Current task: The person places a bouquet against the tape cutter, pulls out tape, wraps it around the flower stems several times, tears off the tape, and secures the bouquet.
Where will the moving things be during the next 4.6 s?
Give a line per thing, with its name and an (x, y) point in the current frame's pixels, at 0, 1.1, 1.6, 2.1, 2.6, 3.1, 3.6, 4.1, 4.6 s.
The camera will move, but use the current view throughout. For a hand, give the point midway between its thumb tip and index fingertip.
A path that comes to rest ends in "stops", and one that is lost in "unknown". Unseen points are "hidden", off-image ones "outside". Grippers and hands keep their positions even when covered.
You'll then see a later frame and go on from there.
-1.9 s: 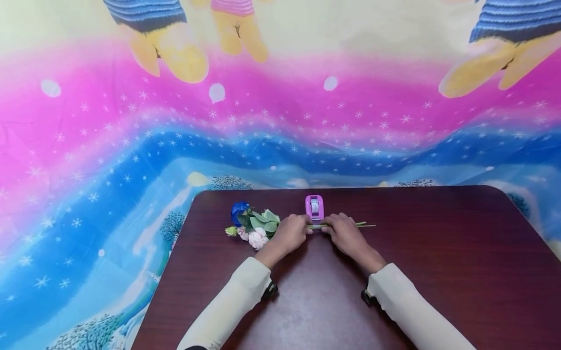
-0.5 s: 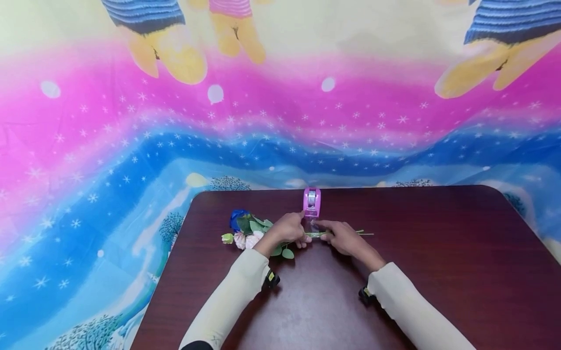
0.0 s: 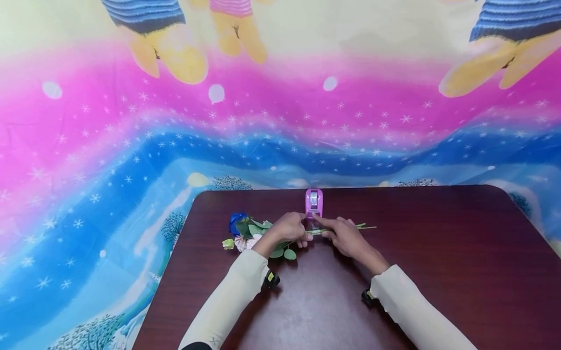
left hand: (313, 227) (319, 239) (316, 240) (319, 239) (317, 239) (310, 236) (317, 233) stops
right hand: (321, 225) (326, 229) (326, 230) (330, 232) (332, 232) (329, 231) stops

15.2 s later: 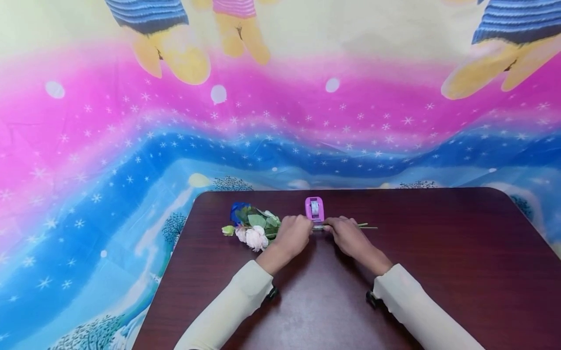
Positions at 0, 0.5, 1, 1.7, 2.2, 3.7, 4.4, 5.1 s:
bouquet of artificial flowers: (271, 227) (271, 227) (272, 230) (271, 232) (273, 234) (286, 214) (300, 211) (309, 218)
left hand: (309, 233) (310, 232) (311, 237) (312, 236) (314, 236) (322, 230) (331, 231) (333, 241)
right hand: (327, 228) (326, 231) (325, 228) (325, 228) (326, 228) (331, 238) (336, 245) (341, 254)

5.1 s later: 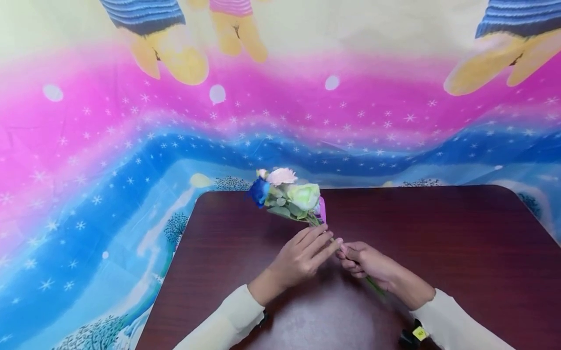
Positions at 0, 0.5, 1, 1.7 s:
bouquet of artificial flowers: (309, 218) (299, 233) (290, 231) (286, 234)
left hand: (334, 241) (314, 246) (300, 240) (290, 245)
right hand: (342, 254) (312, 277) (296, 271) (286, 276)

